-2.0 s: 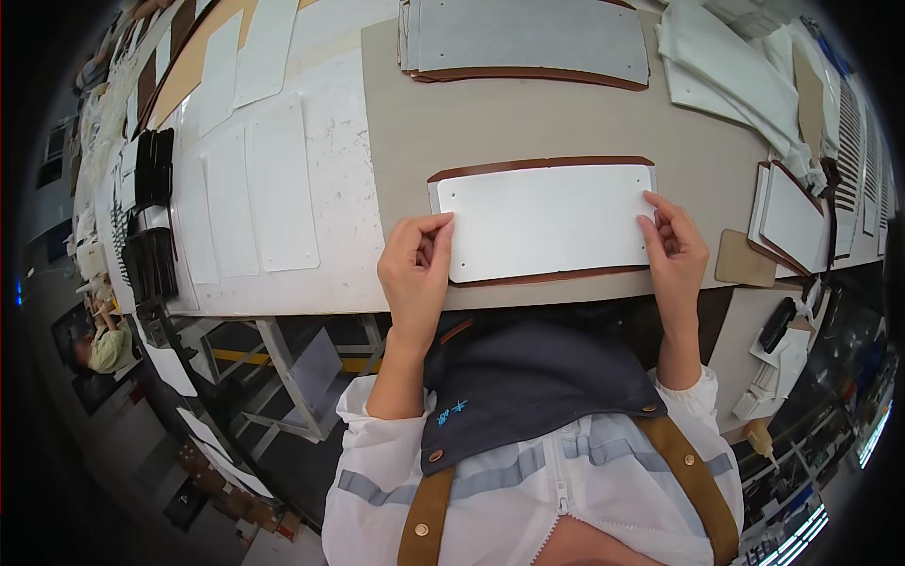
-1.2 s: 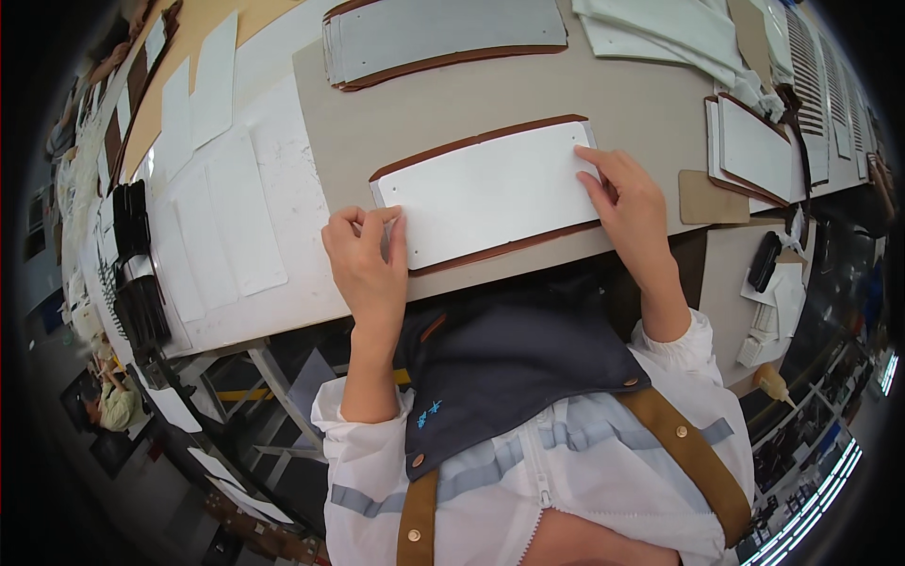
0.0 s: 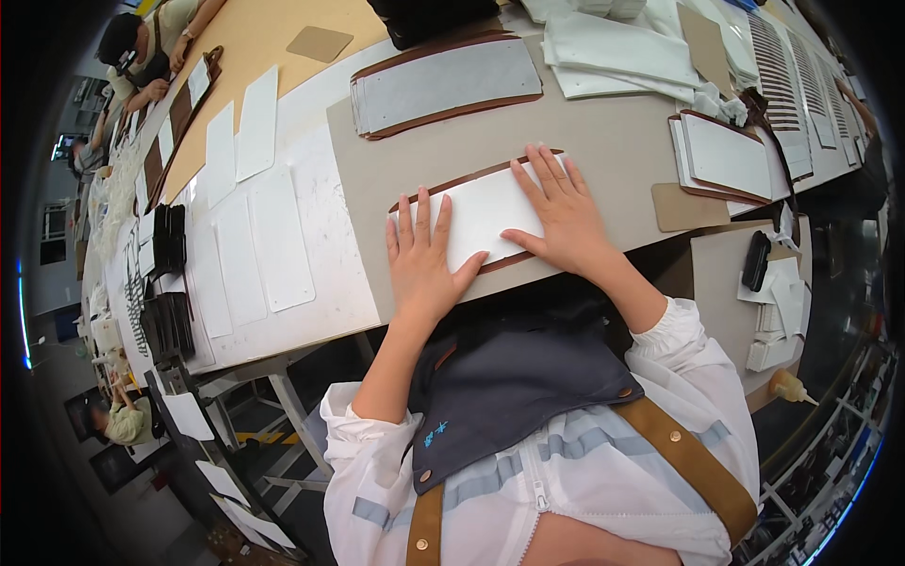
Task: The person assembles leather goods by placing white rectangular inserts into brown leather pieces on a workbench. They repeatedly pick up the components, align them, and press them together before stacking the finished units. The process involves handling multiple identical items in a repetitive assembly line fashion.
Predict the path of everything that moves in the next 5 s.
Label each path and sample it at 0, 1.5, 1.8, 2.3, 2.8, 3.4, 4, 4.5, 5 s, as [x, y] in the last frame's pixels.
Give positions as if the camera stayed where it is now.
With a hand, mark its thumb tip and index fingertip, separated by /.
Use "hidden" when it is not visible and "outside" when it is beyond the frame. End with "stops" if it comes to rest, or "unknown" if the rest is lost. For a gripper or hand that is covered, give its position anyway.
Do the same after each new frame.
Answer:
brown leather piece with grey backing: [447, 83] [492, 214] [490, 215] [476, 172] stops
white rectangular insert: [257, 122] [257, 122] [257, 122] [257, 122] [258, 115] [295, 105] [463, 179] [492, 221] [487, 219]
left hand: [477, 250]/[445, 194] [411, 236]/[399, 211] [410, 245]/[388, 215] [295, 183]/[291, 179] [243, 171]/[256, 142] [258, 155]/[236, 144] [356, 222]/[367, 209] [405, 254]/[387, 221] [412, 254]/[409, 229]
right hand: [507, 227]/[519, 162] [553, 245]/[549, 243] [551, 246]/[545, 242] [571, 229]/[566, 212] [578, 227]/[576, 206] [551, 161]/[559, 125] [589, 181]/[581, 171] [581, 206]/[581, 179] [580, 198]/[569, 178]

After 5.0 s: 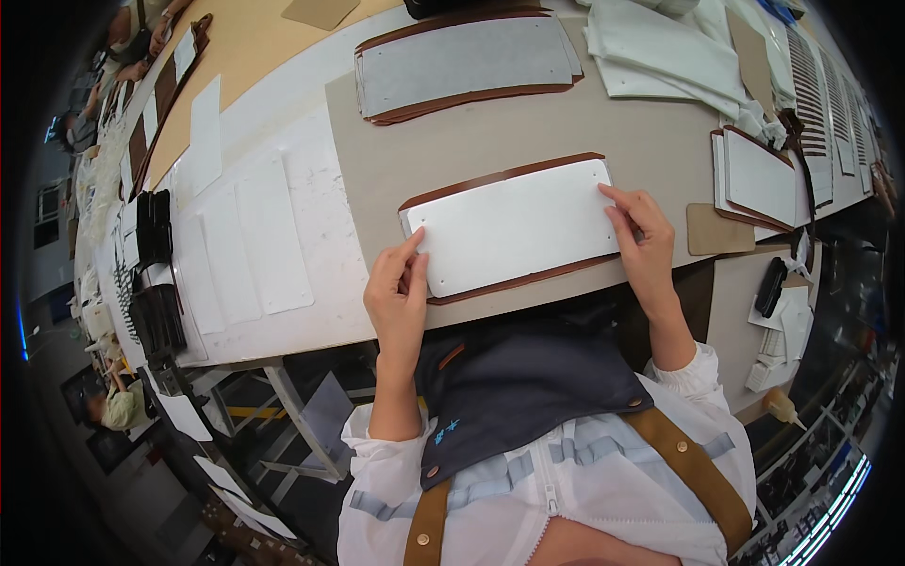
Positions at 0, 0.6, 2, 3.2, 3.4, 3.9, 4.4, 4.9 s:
brown leather piece with grey backing: [464, 64] [464, 64] [464, 64] [464, 64] [464, 64] [464, 64] [481, 56] [484, 37]
left hand: [423, 257]/[421, 230] [424, 257]/[420, 231] [419, 259]/[417, 232] [456, 235]/[453, 188] [494, 233]/[482, 182] [466, 214]/[398, 162] [476, 94]/[470, 70] [464, 62]/[456, 56]
right hand: [611, 210]/[603, 188] [612, 211]/[604, 188] [606, 214]/[599, 194] [548, 214]/[535, 171] [499, 233]/[490, 181] [593, 200]/[607, 151] [601, 205]/[606, 182] [604, 201]/[604, 184]

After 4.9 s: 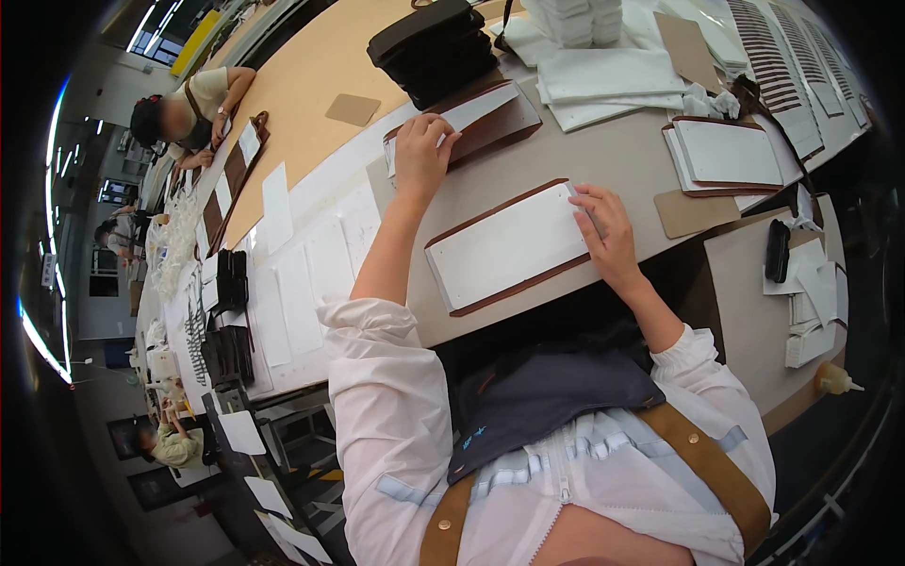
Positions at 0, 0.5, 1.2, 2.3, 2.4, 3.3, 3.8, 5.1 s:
brown leather piece with grey backing: [464, 116] [511, 240] [521, 291] stops
white rectangular insert: [277, 208] [277, 208] [277, 208] [259, 192] [269, 180] [449, 201] [497, 248] [500, 252]
left hand: [457, 137]/[450, 134] [521, 280]/[513, 279] [340, 225]/[333, 209] [253, 194]/[245, 199] [261, 184]/[250, 189] [356, 238]/[358, 223] [430, 287]/[424, 267] [446, 294]/[442, 276]
right hand: [578, 215]/[576, 202] [604, 199]/[595, 192] [607, 202]/[595, 197] [613, 204]/[601, 197] [607, 203]/[599, 195] [575, 188]/[579, 180] [581, 216]/[577, 189] [584, 219]/[575, 203]

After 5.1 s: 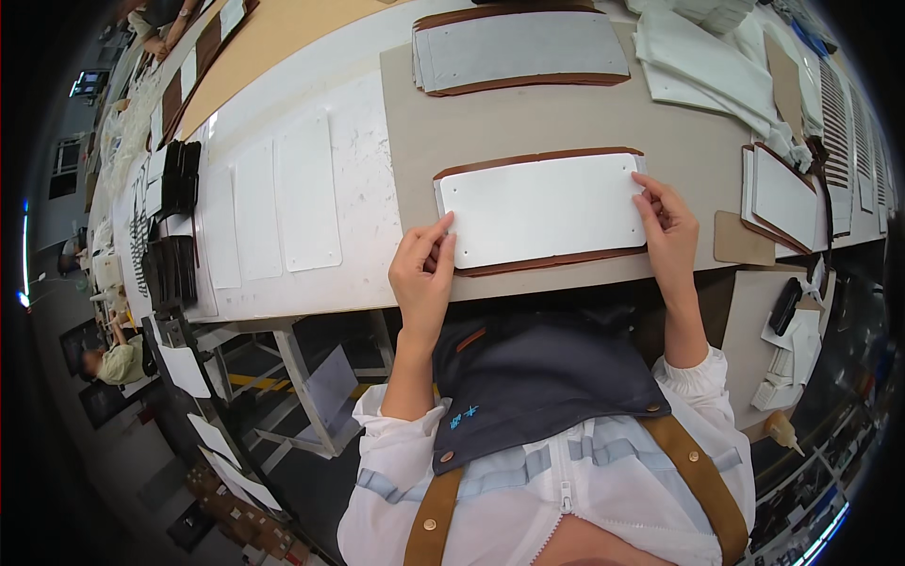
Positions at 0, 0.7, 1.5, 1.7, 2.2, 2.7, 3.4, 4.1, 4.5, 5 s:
brown leather piece with grey backing: [544, 260] [544, 260] [544, 260] [544, 260] [544, 260] [544, 260] [544, 260] [544, 260] [588, 268] hidden
white rectangular insert: [543, 211] [540, 213] [540, 209] [540, 208] [542, 208] [540, 207] [537, 199] [545, 202] [582, 209] [794, 208]
stack of leather pieces with inserts: hidden hidden hidden hidden hidden hidden hidden [553, 210] [589, 215] [791, 206]
left hand: [451, 238]/[451, 215] [448, 239]/[448, 216] [443, 240]/[444, 217] [444, 240]/[445, 217] [446, 240]/[447, 216] [454, 247]/[449, 216] [523, 222]/[502, 164] [403, 191]/[414, 168] [417, 205]/[410, 176] [439, 210]/[432, 180]
right hand: [637, 199]/[634, 178] [635, 200]/[632, 179] [630, 201]/[628, 182] [630, 202]/[628, 182] [631, 200]/[629, 182] [637, 201]/[631, 177] [554, 215]/[578, 151] [660, 183]/[643, 167] [654, 194]/[649, 175] [824, 212]/[844, 210]

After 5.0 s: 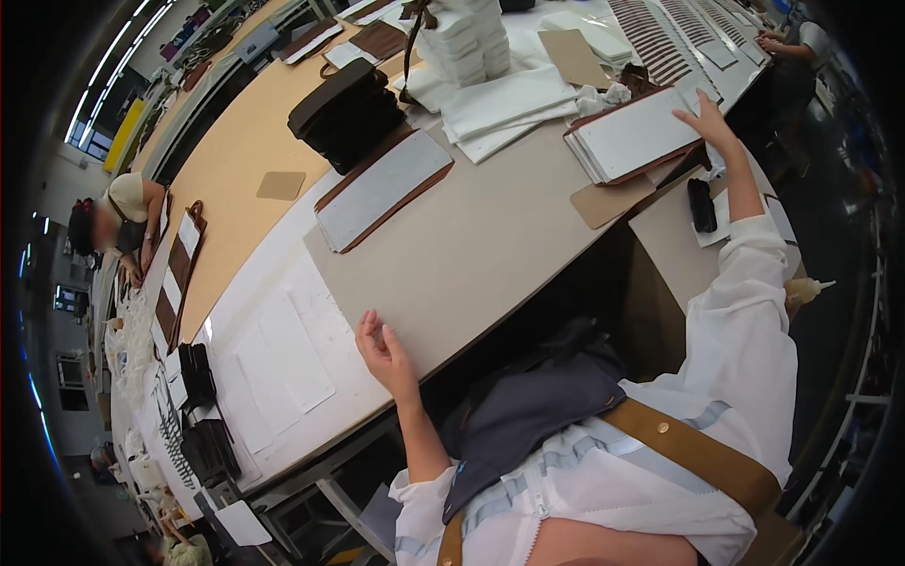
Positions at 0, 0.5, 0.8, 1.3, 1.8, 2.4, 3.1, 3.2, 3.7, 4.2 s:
brown leather piece with grey backing: [383, 190] [383, 190] [374, 195] [374, 207] [448, 273] [456, 275] [433, 251] stops
white rectangular insert: [296, 352] [296, 352] [296, 352] [296, 352] [296, 352] [339, 390] [406, 327] [419, 323] [429, 303] [456, 283]
left hand: [382, 332]/[368, 315] [380, 338]/[389, 344] [385, 337]/[397, 345] [388, 333]/[399, 339] [343, 384]/[312, 377] [370, 438]/[353, 421] [368, 371]/[359, 374] [378, 365]/[367, 362] [368, 352]/[366, 341] [396, 331]/[374, 318]
right hand: [665, 110]/[680, 89] [423, 195]/[420, 187] [411, 199]/[410, 197] [420, 200]/[410, 196] [501, 280]/[480, 270] [504, 303]/[478, 272] [481, 272]/[466, 247] [492, 268]/[481, 245] [503, 254]/[506, 247] [516, 222]/[514, 214]

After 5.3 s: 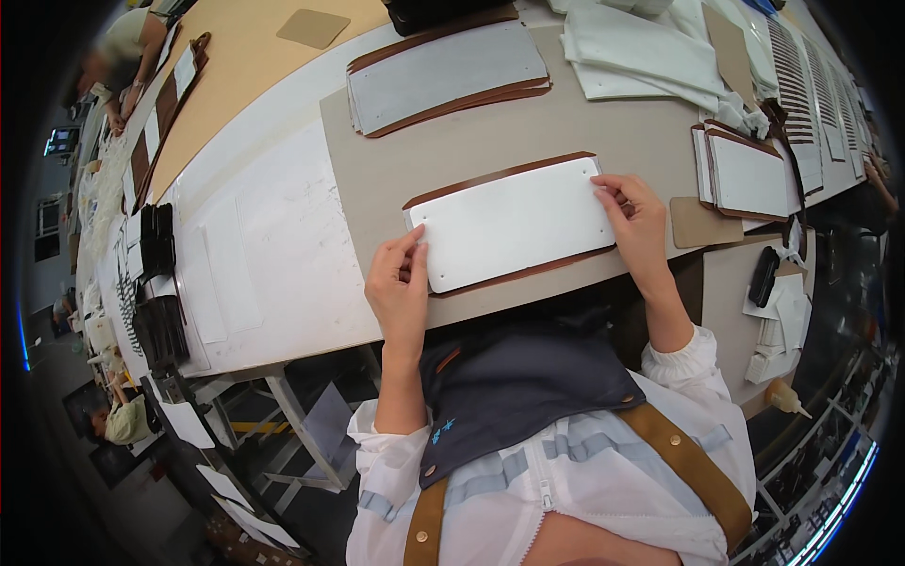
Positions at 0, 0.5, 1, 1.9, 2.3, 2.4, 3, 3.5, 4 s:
left hand: [422, 246]/[421, 228] [421, 247]/[422, 229] [423, 246]/[423, 228] [427, 246]/[425, 227] [426, 245]/[425, 231] [426, 245]/[425, 230] [418, 244]/[421, 226] [500, 238]/[481, 188] [461, 236]/[408, 193]
right hand: [600, 192]/[597, 181] [598, 192]/[596, 183] [600, 193]/[597, 183] [602, 191]/[599, 181] [601, 189]/[597, 179] [601, 189]/[598, 179] [601, 193]/[595, 180] [508, 239]/[508, 181] [592, 131]/[599, 103]

